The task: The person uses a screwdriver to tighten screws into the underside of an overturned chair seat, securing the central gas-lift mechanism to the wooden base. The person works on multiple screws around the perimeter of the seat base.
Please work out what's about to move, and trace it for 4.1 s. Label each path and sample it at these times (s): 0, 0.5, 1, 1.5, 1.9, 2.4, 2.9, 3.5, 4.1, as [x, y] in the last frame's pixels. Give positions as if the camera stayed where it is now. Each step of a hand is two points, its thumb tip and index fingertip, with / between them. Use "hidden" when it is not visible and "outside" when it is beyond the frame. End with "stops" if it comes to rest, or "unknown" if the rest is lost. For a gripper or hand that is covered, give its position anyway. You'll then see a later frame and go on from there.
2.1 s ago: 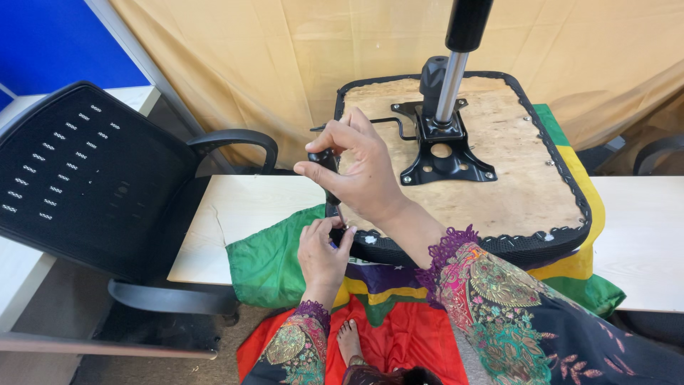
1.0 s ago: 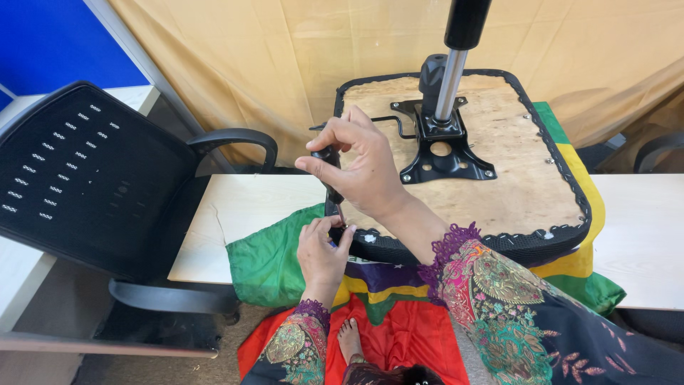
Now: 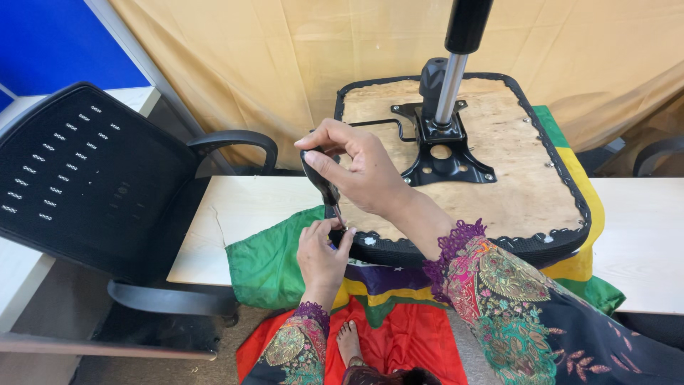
right hand: [308, 159]/[304, 152] [313, 163]/[316, 151] [309, 166]/[321, 151] [300, 173]/[317, 159] [312, 161]/[312, 150] [320, 156]/[314, 145] [304, 164]/[317, 148] [311, 163]/[328, 150] [300, 175]/[315, 157]

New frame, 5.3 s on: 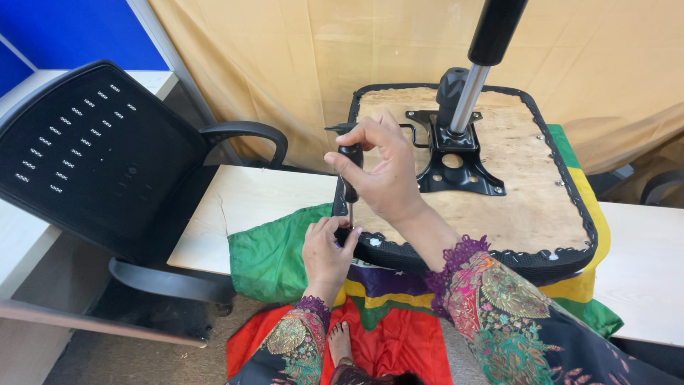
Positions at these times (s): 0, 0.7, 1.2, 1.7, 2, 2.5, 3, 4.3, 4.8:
black-handled screwdriver: [351, 183] [344, 188] [348, 182] [344, 190] [344, 192] [344, 188] [350, 189] [352, 188] [361, 194]
right hand: [332, 158]/[345, 146] [319, 168]/[333, 152] [344, 147]/[344, 136] [339, 165]/[346, 154] [325, 169]/[332, 154] [334, 165]/[325, 147] [339, 165]/[342, 147] [350, 167]/[345, 144] [343, 171]/[373, 155]

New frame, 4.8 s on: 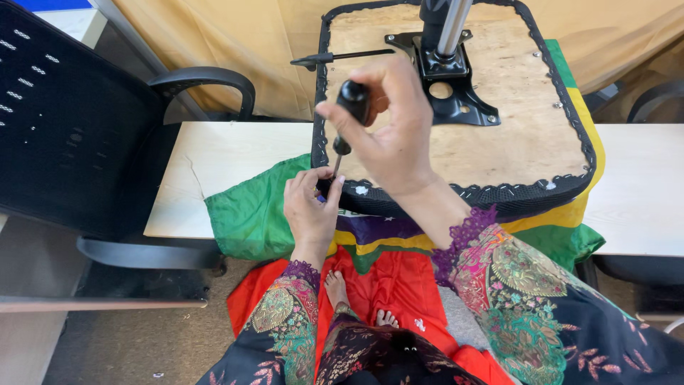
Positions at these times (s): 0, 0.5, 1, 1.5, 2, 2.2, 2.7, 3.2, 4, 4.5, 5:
black-handled screwdriver: [345, 133] [567, 80] [540, 114] [519, 118] [515, 132] [513, 138] [509, 152] [523, 143] [546, 129] [621, 127] outside
small silver screw: [335, 176] [333, 178] [334, 180] hidden hidden hidden hidden [371, 183] stops
small silver screw: hidden hidden hidden hidden hidden [472, 97] [492, 61] [513, 78] [492, 127] [556, 165] [611, 193]
left hand: [340, 178]/[332, 175] [338, 181]/[333, 174] [340, 183]/[332, 180] [329, 187]/[337, 184] [333, 183]/[324, 183] [330, 176]/[321, 175] [347, 183]/[349, 178] [505, 95]/[497, 83] [493, 129]/[492, 122] [552, 169]/[557, 162] [608, 195]/[608, 188]
right hand: [321, 105]/[356, 82] [645, 63]/[650, 71] [549, 137]/[575, 127] [518, 136]/[531, 132] [480, 99]/[478, 88] [478, 105]/[474, 96] [489, 64]/[495, 60] [513, 84]/[518, 78] [533, 149]/[545, 125] [624, 136]/[657, 130] outside

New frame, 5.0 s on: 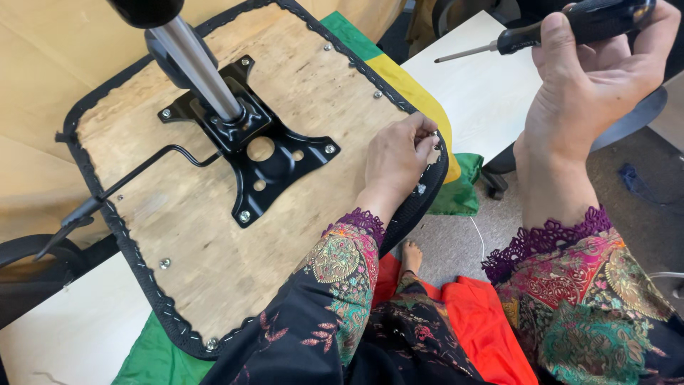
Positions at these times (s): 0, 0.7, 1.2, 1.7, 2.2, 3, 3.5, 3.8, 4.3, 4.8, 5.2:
black-handled screwdriver: [534, 36] [525, 54] [510, 68] [472, 81] [471, 51] [473, 58] [468, 58] [471, 64] [471, 58] [469, 55] [458, 57]
right hand: [551, 43]/[602, 17] [549, 43]/outside [509, 54]/[548, 5] [453, 70]/[486, 9] [463, 29]/outside [465, 15]/outside [490, 8]/outside [453, 6]/outside outside outside outside

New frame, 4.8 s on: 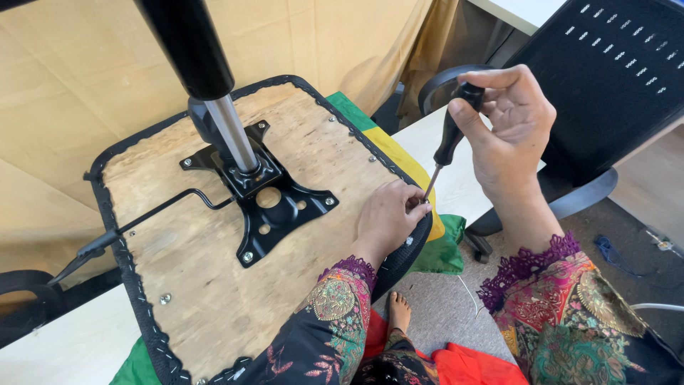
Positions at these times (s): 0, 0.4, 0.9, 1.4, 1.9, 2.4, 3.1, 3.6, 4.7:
black-handled screwdriver: [449, 142] [441, 142] [441, 142] [448, 143] [446, 144] [436, 150] [438, 145] [441, 144] [430, 145]
right hand: [452, 101]/[471, 83] [467, 109]/[471, 93] [455, 99]/[470, 90] [470, 87]/[472, 82] [454, 90]/[465, 87] [416, 105]/[448, 99] [464, 101]/[463, 94] [468, 99]/[471, 94] [445, 98]/[450, 98]

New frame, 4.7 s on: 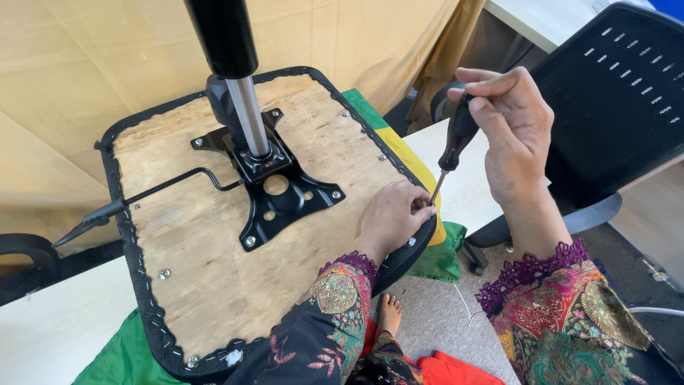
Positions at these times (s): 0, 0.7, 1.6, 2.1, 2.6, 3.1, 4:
right hand: [474, 102]/[478, 103] [446, 100]/[466, 94] [479, 101]/[479, 101] [478, 107]/[472, 99] [483, 101]/[486, 103] [477, 106]/[481, 101] [462, 102]/[479, 100]

